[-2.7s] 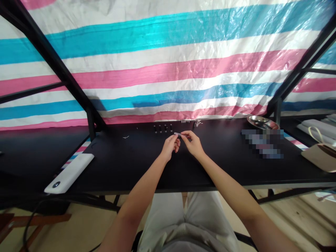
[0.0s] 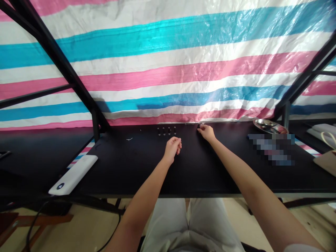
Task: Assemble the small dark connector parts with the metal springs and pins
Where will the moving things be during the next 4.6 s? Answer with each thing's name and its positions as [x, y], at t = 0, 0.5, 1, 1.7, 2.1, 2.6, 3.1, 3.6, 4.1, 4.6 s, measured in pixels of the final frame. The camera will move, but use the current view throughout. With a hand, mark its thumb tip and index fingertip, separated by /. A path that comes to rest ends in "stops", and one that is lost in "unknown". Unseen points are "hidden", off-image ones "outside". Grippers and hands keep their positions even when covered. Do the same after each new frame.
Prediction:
small dark connector barrel: [175, 131] [175, 131] [175, 131] [175, 131] [175, 131] [175, 131] [176, 130] [175, 129] [177, 130] [186, 137]
left hand: [181, 138]/[179, 143] [181, 139]/[180, 143] [182, 139]/[180, 144] [182, 139]/[180, 144] [182, 139]/[180, 144] [183, 142]/[181, 146] [177, 132]/[178, 130] [177, 129]/[175, 124] [177, 130]/[178, 130] [184, 136]/[182, 135]
right hand: [198, 129]/[200, 131] [200, 131]/[200, 130] [202, 131]/[202, 130] [203, 132]/[202, 130] [204, 133]/[204, 131] [208, 137]/[206, 136] [207, 137]/[204, 137] [204, 137]/[202, 137] [203, 138]/[200, 137] [196, 137]/[194, 139]

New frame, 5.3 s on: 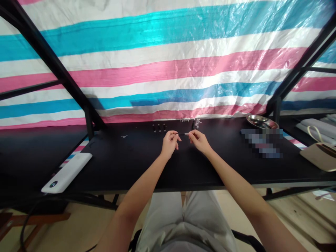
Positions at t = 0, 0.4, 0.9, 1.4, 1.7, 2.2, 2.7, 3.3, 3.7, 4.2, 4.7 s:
small dark connector barrel: [181, 134] [177, 134] [179, 137] [185, 139] [187, 141] [195, 127] stops
small clear silvery sleeve: [187, 134] [188, 130] [183, 135] [185, 139] hidden hidden hidden hidden [198, 128] stops
left hand: [178, 134]/[176, 134] [176, 134]/[175, 134] [182, 136]/[179, 137] [183, 140]/[182, 140] [185, 143]/[185, 142] [182, 142]/[183, 139] stops
right hand: [189, 134]/[190, 137] [193, 132]/[193, 134] [187, 137]/[186, 137] [186, 141]/[183, 138] [185, 143]/[183, 143] [194, 129]/[195, 130] [194, 128]/[194, 129] [193, 128]/[194, 129] [199, 128]/[198, 128] [198, 129]/[198, 129] [197, 131]/[200, 129]

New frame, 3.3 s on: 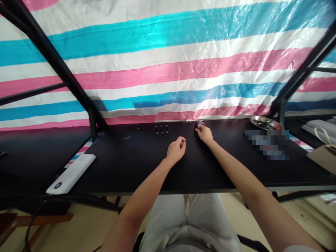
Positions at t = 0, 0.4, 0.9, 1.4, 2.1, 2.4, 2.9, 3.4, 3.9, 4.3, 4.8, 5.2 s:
small dark connector barrel: [167, 129] [167, 129] [167, 129] [167, 129] [172, 130] [174, 130] [180, 136] stops
small clear silvery sleeve: hidden hidden hidden hidden hidden [179, 130] [188, 136] stops
left hand: [184, 143]/[186, 142] [185, 144]/[186, 142] [184, 144]/[186, 142] [184, 143]/[186, 142] [168, 129]/[167, 125] [174, 130]/[173, 128] [182, 138]/[180, 136] stops
right hand: [196, 130]/[197, 130] [202, 130]/[201, 129] [201, 130]/[201, 131] [200, 132]/[203, 130] [193, 134]/[196, 136] [192, 135]/[194, 137] [190, 134]/[190, 139] [190, 135]/[190, 139] [189, 136]/[189, 137] [189, 136]/[189, 136] stops

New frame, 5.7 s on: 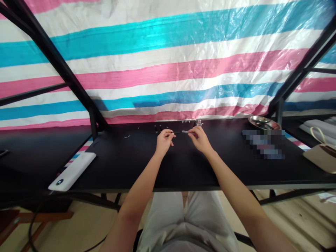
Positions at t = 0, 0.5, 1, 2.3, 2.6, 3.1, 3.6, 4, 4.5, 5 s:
small dark connector barrel: [175, 133] [179, 138] [182, 140] [195, 127] [195, 128] [195, 128] [195, 128] hidden hidden hidden
small dark connector barrel: [161, 128] [161, 128] [161, 128] [161, 128] [161, 128] [161, 128] [161, 128] [165, 130] [171, 132] [176, 134]
small clear silvery sleeve: [186, 132] [185, 137] hidden hidden [200, 130] [200, 131] [200, 132] hidden hidden hidden
left hand: [175, 134]/[173, 133] [182, 140]/[180, 138] [179, 138]/[180, 137] [180, 139]/[180, 138] [180, 139]/[180, 138] [180, 139]/[180, 138] [178, 139]/[179, 140] [165, 133]/[161, 127] [163, 128]/[163, 126] [176, 134]/[173, 133]
right hand: [190, 134]/[188, 133] [184, 139]/[182, 138] [182, 143]/[181, 142] [195, 132]/[197, 132] [200, 133]/[200, 132] [200, 133]/[201, 133] [199, 135]/[201, 136] [193, 134]/[193, 136] [190, 137]/[189, 138] [185, 136]/[184, 135]

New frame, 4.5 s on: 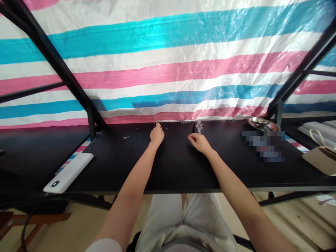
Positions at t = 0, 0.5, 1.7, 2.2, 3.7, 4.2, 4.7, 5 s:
small dark connector barrel: [170, 133] [176, 136] [178, 138] [180, 138] [181, 139] [182, 140] [181, 142] [181, 143]
small clear silvery sleeve: hidden [181, 134] hidden hidden hidden [176, 139] stops
left hand: [162, 129]/[162, 127] [175, 136]/[172, 134] [179, 139]/[176, 138] [176, 139]/[177, 139] [174, 136]/[175, 146] [171, 135]/[172, 146] [176, 138]/[173, 148] [175, 137]/[173, 149]
right hand: [190, 138]/[188, 139] [185, 137]/[183, 137] [185, 136]/[186, 142] [185, 136]/[186, 143] [182, 142]/[178, 138] [183, 141]/[180, 139] [179, 144]/[177, 142] [177, 146]/[176, 144]

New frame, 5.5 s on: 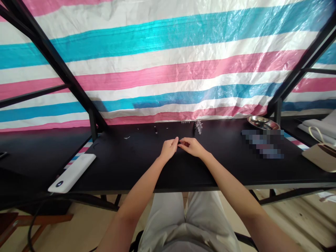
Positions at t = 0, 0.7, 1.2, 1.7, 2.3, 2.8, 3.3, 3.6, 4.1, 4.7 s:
small dark connector barrel: [183, 143] [196, 130] [195, 129] [194, 130] [194, 130] [194, 130] hidden hidden hidden hidden
small dark connector barrel: [156, 130] [156, 130] [156, 130] [156, 130] [156, 130] [156, 130] [156, 130] [156, 130] [152, 133] [174, 143]
left hand: [178, 138]/[176, 150] [180, 141]/[175, 151] [180, 141]/[176, 151] [180, 141]/[176, 151] [180, 141]/[176, 151] [180, 141]/[176, 151] [169, 137]/[166, 144] [157, 132]/[152, 130] [155, 131]/[155, 132] [177, 142]/[176, 138]
right hand: [180, 146]/[180, 146] [195, 134]/[196, 136] [194, 135]/[196, 136] [201, 136]/[200, 135] [199, 136]/[201, 137] [199, 138]/[201, 137] [204, 142]/[204, 138] [207, 140]/[205, 138] [208, 136]/[203, 137] [183, 136]/[183, 139]

